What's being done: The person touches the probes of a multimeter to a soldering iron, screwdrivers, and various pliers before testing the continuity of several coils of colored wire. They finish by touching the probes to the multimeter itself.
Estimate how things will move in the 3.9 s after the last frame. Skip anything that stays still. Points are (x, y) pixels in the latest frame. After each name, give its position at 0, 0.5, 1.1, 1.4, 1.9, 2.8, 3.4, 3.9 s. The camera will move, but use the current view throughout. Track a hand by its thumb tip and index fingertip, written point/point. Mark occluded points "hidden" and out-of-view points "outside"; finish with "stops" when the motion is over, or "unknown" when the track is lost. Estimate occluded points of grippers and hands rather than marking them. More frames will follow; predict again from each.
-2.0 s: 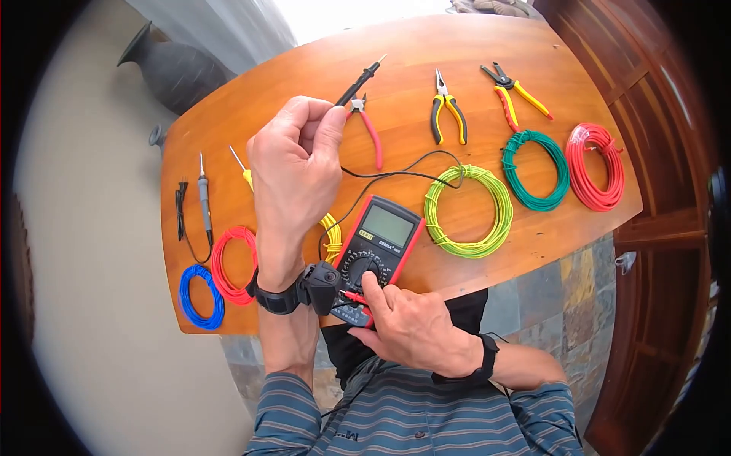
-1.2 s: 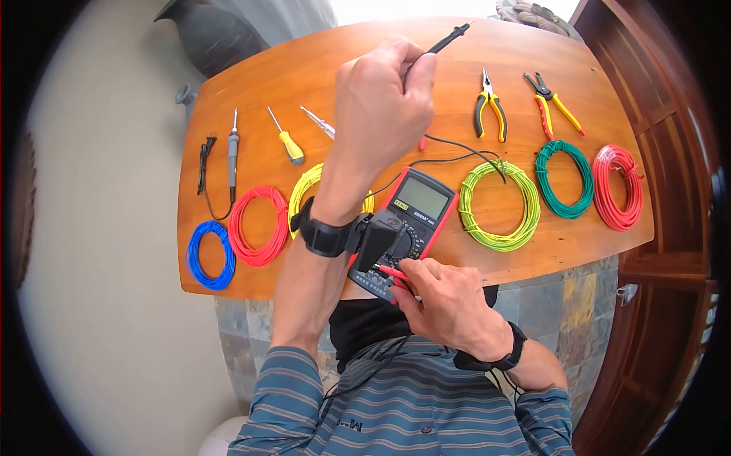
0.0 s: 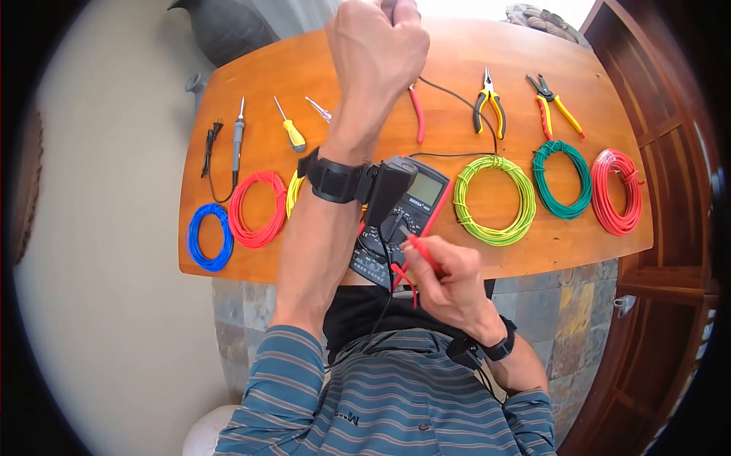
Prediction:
black multimeter probe: hidden hidden (98, 81) (26, 226) (287, 175) (210, 209) (233, 196) (234, 198)
red multimeter probe: (421, 250) (409, 264) (418, 259) (449, 238) (367, 201) (319, 200) (280, 184) (282, 194)
left hand: (409, 1)/(402, 9) outside (81, 51)/(100, 50) (51, 241)/(70, 239) (275, 187)/(273, 185) (202, 226)/(201, 226) (226, 210)/(226, 211) (228, 212)/(228, 213)
right hand: (407, 254)/(408, 248) (395, 276)/(398, 259) (428, 268)/(423, 257) (449, 247)/(448, 239) (384, 216)/(377, 203) (335, 209)/(329, 197) (296, 195)/(298, 192) (299, 202)/(300, 198)

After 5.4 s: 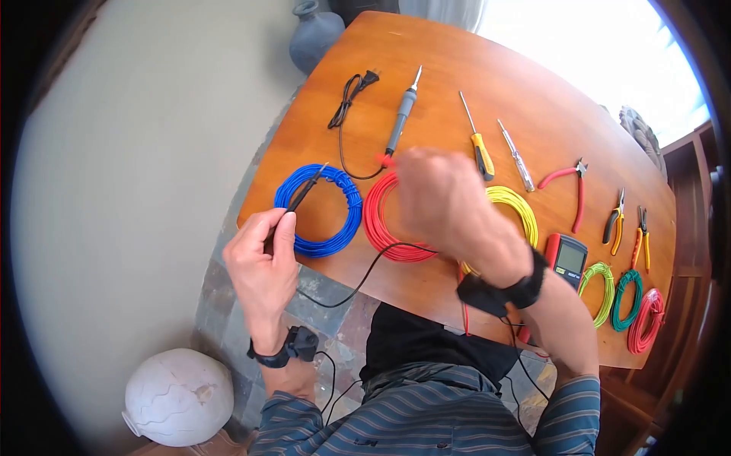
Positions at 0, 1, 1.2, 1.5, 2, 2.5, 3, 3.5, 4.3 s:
black multimeter probe: (300, 196) (392, 79) (440, 95) (453, 108) (487, 122) (514, 111) (580, 165) (591, 131) (659, 215)
red multimeter probe: (388, 162) (440, 76) (474, 91) (479, 106) (518, 133) (560, 122) (592, 180) (618, 149) (698, 246)
left hand: (289, 215)/(284, 214) (376, 81)/(371, 84) (420, 92)/(414, 91) (432, 108)/(426, 106) (471, 119)/(466, 117) (502, 113)/(491, 113) (570, 161)/(561, 158) (583, 138)/(570, 132) (652, 211)/(646, 209)
right hand: (408, 181)/(412, 178) (459, 83)/(452, 83) (489, 90)/(484, 93) (500, 107)/(492, 106) (537, 138)/(530, 139) (580, 141)/(571, 145) (600, 188)/(593, 188) (624, 166)/(614, 179) (698, 259)/(693, 254)

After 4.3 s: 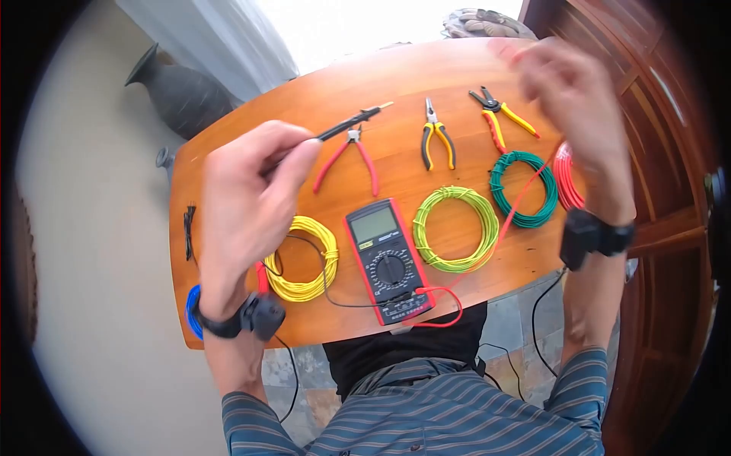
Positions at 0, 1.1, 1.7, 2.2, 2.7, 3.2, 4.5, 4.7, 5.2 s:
black multimeter probe: (344, 125) (475, 96) (469, 97) (531, 187) (531, 214) (585, 182) (595, 159) (594, 161) (591, 148)
red multimeter probe: (511, 54) (506, 108) (569, 118) (580, 186) (585, 195) (610, 177) stops
left hand: (309, 145)/(307, 150) (465, 97)/(453, 99) (460, 103)/(446, 107) (515, 183)/(509, 180) (514, 213)/(510, 208) (573, 182)/(565, 179) (590, 158)/(581, 155) (589, 160)/(580, 158) (585, 152)/(574, 151)
right hand: (526, 66)/(518, 69) (512, 108)/(511, 114) (565, 119)/(567, 129) (584, 192)/(584, 192) (591, 200)/(590, 199) (612, 180)/(607, 185) stops

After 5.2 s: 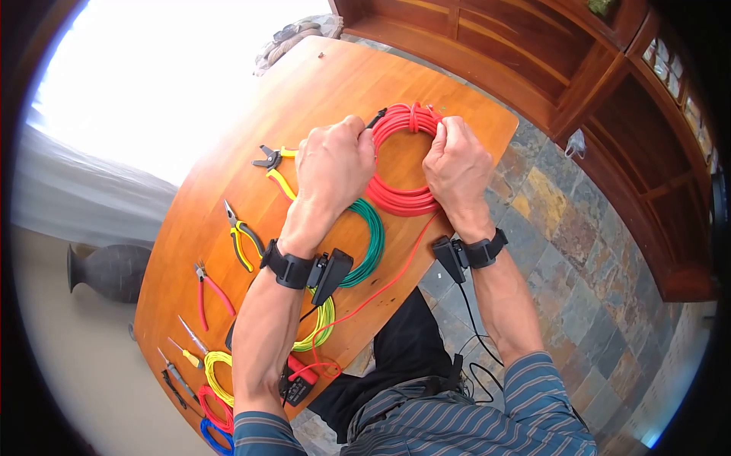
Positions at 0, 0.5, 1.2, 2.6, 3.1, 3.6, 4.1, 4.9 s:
black multimeter probe: (376, 120) (381, 140) (380, 148) (362, 174) (362, 174) (358, 181) (327, 209) (249, 320)
red multimeter probe: (437, 117) (437, 118) (438, 118) (441, 119) (438, 118) (436, 120) (436, 121) (363, 312)
left hand: (368, 134)/(359, 141) (374, 152)/(364, 154) (370, 159)/(363, 161) (357, 195)/(350, 190) (357, 197)/(349, 192) (353, 202)/(346, 196) (311, 234)/(310, 224) (242, 337)/(235, 326)
right hand: (439, 123)/(443, 128) (439, 124)/(443, 127) (440, 125)/(443, 129) (441, 122)/(446, 125) (439, 124)/(442, 127) (437, 125)/(439, 130) (437, 125)/(440, 128) (376, 318)/(372, 315)

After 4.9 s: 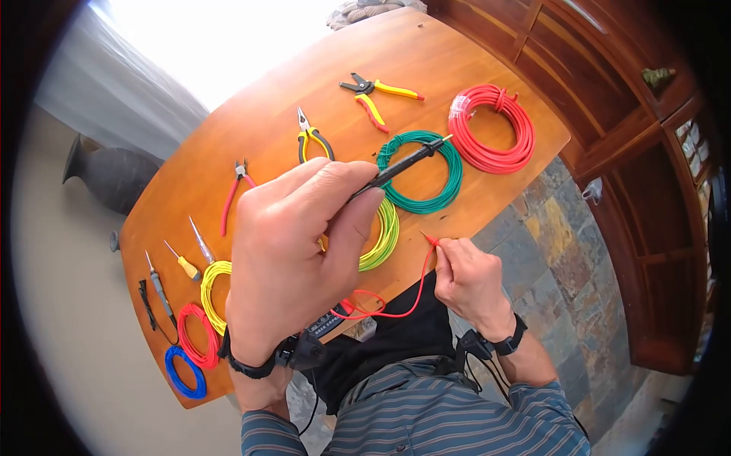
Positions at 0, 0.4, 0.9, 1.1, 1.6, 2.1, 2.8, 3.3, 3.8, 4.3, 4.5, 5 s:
black multimeter probe: (396, 169) (332, 199) (109, 232) hidden hidden hidden (371, 164) (344, 156) (296, 225) (288, 218) (294, 224) (293, 222)
red multimeter probe: (432, 242) (458, 278) (407, 285) (396, 286) (438, 267) (424, 207) (408, 144) (408, 143) (327, 206) (322, 197) stops
left hand: (366, 193)/(371, 173) (294, 236)/(293, 211) (112, 270)/(133, 231) (127, 196)/(153, 179) unknown
right hand: (442, 251)/(441, 245) (465, 283)/(467, 287) (411, 286)/(410, 306) (402, 293)/(403, 302) (439, 279)/(441, 278) unknown

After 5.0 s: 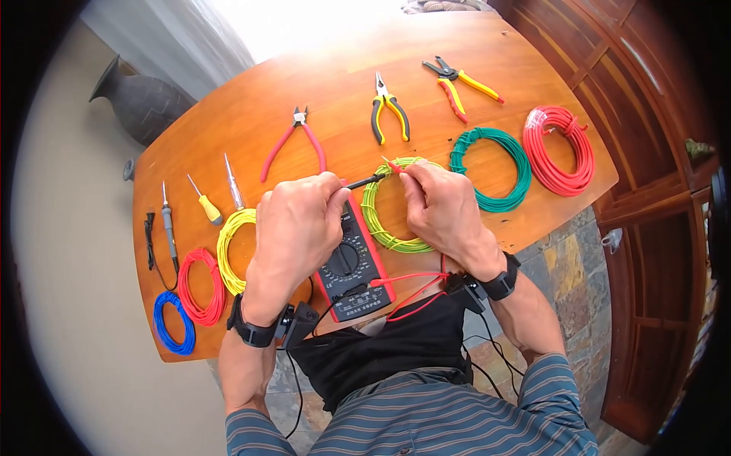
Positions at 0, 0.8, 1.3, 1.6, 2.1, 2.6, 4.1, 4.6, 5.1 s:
black multimeter probe: (361, 182) (365, 192) (368, 198) (370, 199) (379, 210) (377, 205) (215, 267) (216, 273) (217, 276)
red multimeter probe: (395, 169) (394, 170) (394, 170) (395, 171) (396, 174) (396, 174) (281, 249) (281, 247) (280, 254)
right hand: (406, 177)/(409, 176) (405, 179)/(408, 177) (404, 179)/(409, 178) (404, 180)/(409, 180) (402, 182)/(412, 187) (403, 183)/(412, 187) (293, 259)/(295, 256) (297, 257)/(296, 249) (297, 265)/(295, 255)

